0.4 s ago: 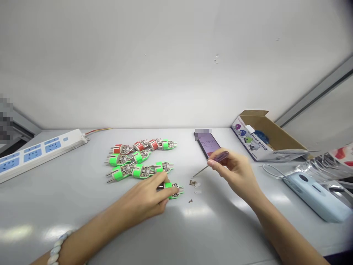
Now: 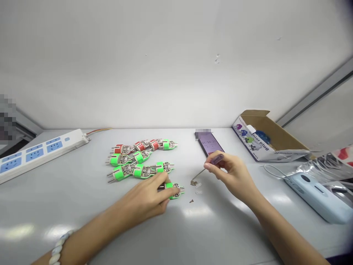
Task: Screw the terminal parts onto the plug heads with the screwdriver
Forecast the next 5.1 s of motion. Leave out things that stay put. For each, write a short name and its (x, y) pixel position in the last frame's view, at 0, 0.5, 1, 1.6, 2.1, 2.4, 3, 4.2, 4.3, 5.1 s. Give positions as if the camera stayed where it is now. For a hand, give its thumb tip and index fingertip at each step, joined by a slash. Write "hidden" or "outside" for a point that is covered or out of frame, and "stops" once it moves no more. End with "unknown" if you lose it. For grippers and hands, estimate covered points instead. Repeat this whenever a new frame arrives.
screwdriver with purple and red handle: (207, 168) (208, 167) (201, 175) (200, 177) (199, 182) stops
right hand: (203, 162)/(207, 169) (208, 162)/(211, 167) (199, 172)/(201, 176) (199, 176)/(202, 181) (198, 183)/(202, 188) (198, 183)/(202, 188) (197, 182)/(200, 186) (207, 176)/(204, 180) (205, 176)/(207, 182) (202, 178)/(208, 190)

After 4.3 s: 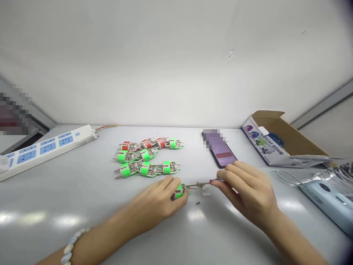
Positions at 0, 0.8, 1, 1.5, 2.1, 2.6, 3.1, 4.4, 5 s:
right hand: (214, 179)/(216, 184) (211, 180)/(218, 193) (207, 181)/(217, 191) (212, 181)/(217, 189) (207, 177)/(219, 188) (208, 180)/(217, 187) (210, 181)/(214, 188) (224, 182)/(216, 196) (207, 178)/(220, 197)

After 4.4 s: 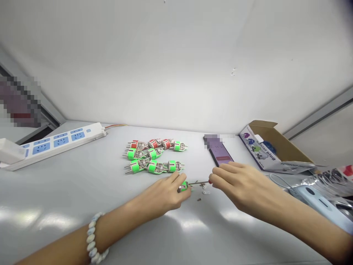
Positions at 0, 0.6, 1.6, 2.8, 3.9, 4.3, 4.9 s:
screwdriver with purple and red handle: (208, 182) (207, 182) (216, 181) (209, 175) (210, 176) (211, 176) (215, 184)
right hand: (225, 178)/(219, 191) (211, 175)/(222, 191) (217, 181)/(217, 185) (215, 165)/(216, 173) (215, 165)/(217, 173) (217, 165)/(218, 174) (227, 185)/(222, 190)

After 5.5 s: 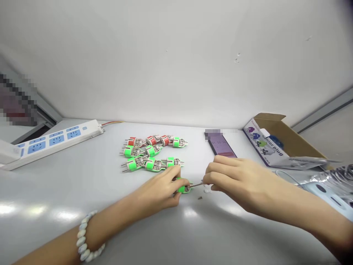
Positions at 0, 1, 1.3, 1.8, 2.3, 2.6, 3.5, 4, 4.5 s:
screwdriver with purple and red handle: (205, 183) (210, 184) (210, 184) (210, 184) (209, 184) (209, 182) (209, 191) (211, 187) (217, 183)
right hand: (217, 180)/(212, 191) (217, 180)/(223, 189) (219, 181)/(221, 188) (218, 181)/(226, 192) (216, 179)/(224, 190) (220, 178)/(221, 186) (219, 189)/(221, 200) (214, 180)/(234, 197) (221, 175)/(237, 194)

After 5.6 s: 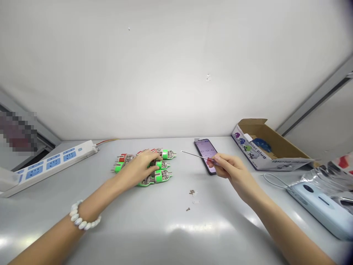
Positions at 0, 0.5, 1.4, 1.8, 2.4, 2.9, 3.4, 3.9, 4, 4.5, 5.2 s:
screwdriver with purple and red handle: (205, 158) (203, 161) (214, 166) (201, 180) (198, 185) (195, 198) (198, 201) (200, 207) (199, 207) (200, 208) (199, 205)
red plug head: (157, 152) (155, 154) (159, 164) (173, 196) (172, 198) (172, 198) (173, 198) (176, 202) stops
small translucent cord clamp: (195, 202) (195, 202) (195, 202) (195, 202) (195, 202) (193, 199) (191, 197) (182, 195) (181, 194) (185, 195) (184, 199)
left hand: (158, 165)/(162, 165) (158, 152)/(156, 149) (156, 165)/(161, 160) (167, 200)/(175, 195) (165, 203)/(175, 198) (166, 201)/(174, 197) (166, 203)/(175, 199) (170, 205)/(179, 199) (170, 205)/(179, 199) (170, 205)/(180, 198) (166, 206)/(179, 206)
right hand: (213, 154)/(212, 171) (210, 156)/(210, 172) (214, 156)/(214, 163) (197, 188)/(204, 188) (197, 192)/(203, 194) (202, 198)/(204, 204) (202, 201)/(197, 204) (194, 198)/(181, 198) (193, 196)/(180, 196) (187, 197)/(182, 194) (184, 202)/(179, 200)

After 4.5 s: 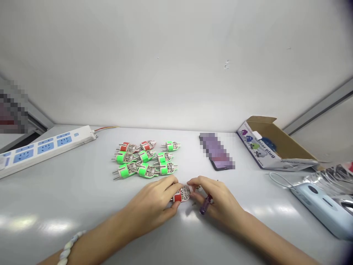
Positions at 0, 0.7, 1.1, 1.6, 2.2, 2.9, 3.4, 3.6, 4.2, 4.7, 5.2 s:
screwdriver with purple and red handle: (207, 203) (204, 200) (203, 201) (204, 200) (206, 178) (210, 185) (210, 177) (209, 177) (210, 180) (207, 184) (205, 187)
small metal screw: (194, 204) (194, 204) (194, 204) (194, 204) (194, 204) (193, 204) (187, 190) (186, 190) (187, 190) hidden hidden
left hand: (175, 199)/(185, 192) (171, 199)/(184, 200) (169, 198)/(184, 198) (171, 197)/(185, 197) (170, 197)/(186, 196) (166, 197)/(185, 196) (171, 195)/(185, 196) (171, 196)/(185, 196) (175, 197)/(186, 197) stops
right hand: (193, 192)/(188, 188) (189, 196)/(184, 194) (189, 195)/(186, 194) (190, 194)/(186, 194) (199, 180)/(197, 183) (207, 173)/(213, 183) (212, 167)/(214, 174) (211, 167)/(213, 174) (211, 175)/(214, 181) (210, 182)/(211, 186) (213, 184)/(212, 198)

